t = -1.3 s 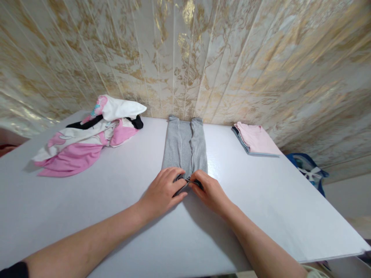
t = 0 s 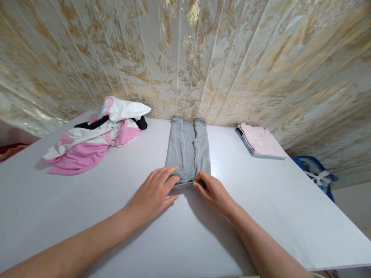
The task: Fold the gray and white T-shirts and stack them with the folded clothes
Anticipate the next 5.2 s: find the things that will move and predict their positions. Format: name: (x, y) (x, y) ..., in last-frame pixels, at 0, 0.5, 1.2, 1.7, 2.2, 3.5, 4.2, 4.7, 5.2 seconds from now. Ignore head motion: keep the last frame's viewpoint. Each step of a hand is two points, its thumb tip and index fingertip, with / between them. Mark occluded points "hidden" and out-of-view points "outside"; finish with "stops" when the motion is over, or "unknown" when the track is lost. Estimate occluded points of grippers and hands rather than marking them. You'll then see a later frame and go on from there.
left hand: (174, 193)/(178, 184) (171, 194)/(168, 192) (168, 194)/(172, 195) (167, 195)/(170, 197) (181, 194)/(187, 174) (184, 186)/(183, 189) (187, 185)/(186, 188) (189, 188)/(194, 186) (190, 187)/(191, 186)
right hand: (195, 184)/(196, 186) (195, 187)/(197, 189) (195, 189)/(197, 191) (194, 191)/(196, 194) (194, 191)/(196, 193) (194, 192)/(196, 193) (195, 193)/(194, 193) (195, 190)/(196, 191) (197, 190)/(194, 189)

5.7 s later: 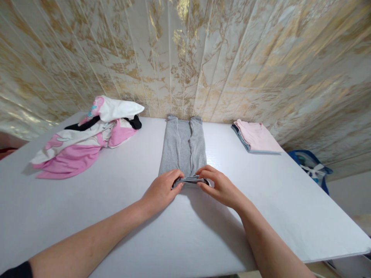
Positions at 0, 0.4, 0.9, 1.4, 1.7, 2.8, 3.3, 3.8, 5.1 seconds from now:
left hand: (181, 183)/(183, 183) (182, 183)/(183, 183) (181, 182)/(183, 183) (183, 184)/(186, 185) (182, 184)/(184, 184) (180, 188)/(188, 189) (184, 191)/(189, 193) (181, 188)/(192, 184) (188, 196)/(190, 196)
right hand: (201, 184)/(199, 184) (201, 180)/(200, 185) (207, 184)/(201, 184) (207, 177)/(204, 178) (206, 177)/(201, 171) (204, 174)/(204, 177) (198, 179)/(199, 183) (200, 177)/(201, 180) (201, 186)/(198, 186)

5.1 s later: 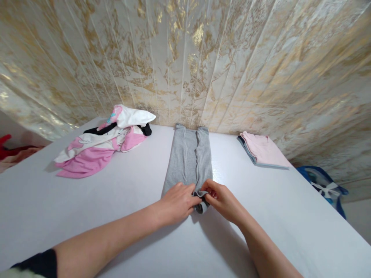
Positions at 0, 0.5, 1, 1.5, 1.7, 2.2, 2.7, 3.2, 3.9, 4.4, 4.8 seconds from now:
left hand: (194, 204)/(196, 205) (196, 198)/(197, 202) (194, 198)/(196, 199) (194, 199)/(200, 199) (194, 199)/(203, 199) (194, 194)/(204, 191) (196, 186)/(199, 188) (192, 183)/(194, 183) (189, 181)/(199, 181) (191, 183)/(201, 182) (191, 184)/(205, 181)
right hand: (208, 196)/(204, 196) (207, 200)/(207, 197) (209, 196)/(209, 195) (214, 194)/(212, 191) (214, 192)/(213, 190) (213, 183)/(211, 180) (212, 180)/(211, 182) (214, 179)/(212, 176) (213, 186)/(208, 184) stops

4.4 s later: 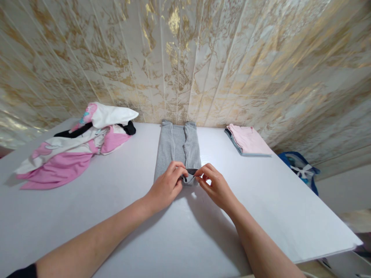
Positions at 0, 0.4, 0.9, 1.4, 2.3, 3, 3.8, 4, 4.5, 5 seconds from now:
left hand: (178, 181)/(187, 178) (178, 182)/(192, 177) (180, 186)/(193, 183) (182, 189)/(190, 188) (179, 188)/(195, 181) (179, 188)/(194, 180) (180, 187)/(192, 182) (181, 186)/(192, 182) (179, 182)/(188, 167) (183, 179)/(187, 179)
right hand: (199, 178)/(195, 179) (199, 179)/(196, 180) (199, 179)/(196, 179) (197, 182)/(191, 182) (200, 178)/(194, 177) (198, 180)/(194, 175) (195, 182)/(193, 180) (195, 183)/(194, 182) (205, 175)/(202, 173) (207, 178)/(199, 173)

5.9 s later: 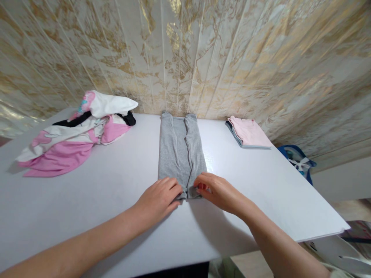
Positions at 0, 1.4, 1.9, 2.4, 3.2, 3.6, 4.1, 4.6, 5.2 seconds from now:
gray T-shirt: (180, 153) (181, 152) (181, 151) (179, 155) (180, 155) (180, 154) (180, 153) (179, 154) (176, 160)
left hand: (177, 199)/(180, 197) (153, 197)/(163, 190) (170, 195)/(173, 192) (173, 192)/(173, 197) (174, 191)/(174, 196) (177, 193)/(175, 196) (169, 187)/(172, 189) (160, 179)/(159, 181) (134, 207)/(134, 209)
right hand: (202, 188)/(196, 189) (186, 184)/(178, 184) (187, 185)/(176, 186) (188, 139)/(187, 141) (179, 119)/(178, 119) (180, 113)/(181, 116) (182, 127)/(179, 124) (203, 187)/(199, 190) (179, 166)/(177, 165)

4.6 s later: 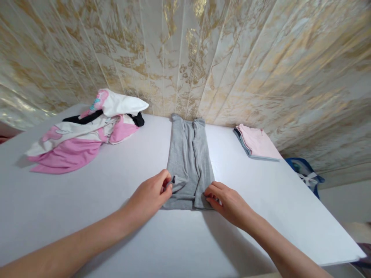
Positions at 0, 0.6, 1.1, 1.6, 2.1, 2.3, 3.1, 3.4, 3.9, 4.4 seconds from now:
gray T-shirt: (189, 161) (185, 167) stops
left hand: (169, 186)/(168, 188) (140, 214)/(140, 216) (182, 231)/(190, 215) (189, 232)/(192, 208) (190, 231)/(192, 209) (184, 231)/(190, 212) (202, 218)/(203, 207) (203, 221)/(203, 208) (205, 224)/(207, 203) (206, 220)/(207, 201)
right hand: (211, 198)/(207, 200) (187, 173)/(184, 172) (187, 168)/(186, 170) (188, 161)/(186, 162) (186, 173)/(180, 173) (194, 163)/(186, 162) (198, 162)/(194, 162) (198, 156)/(196, 156) (200, 168)/(203, 168) (207, 174)/(211, 177)

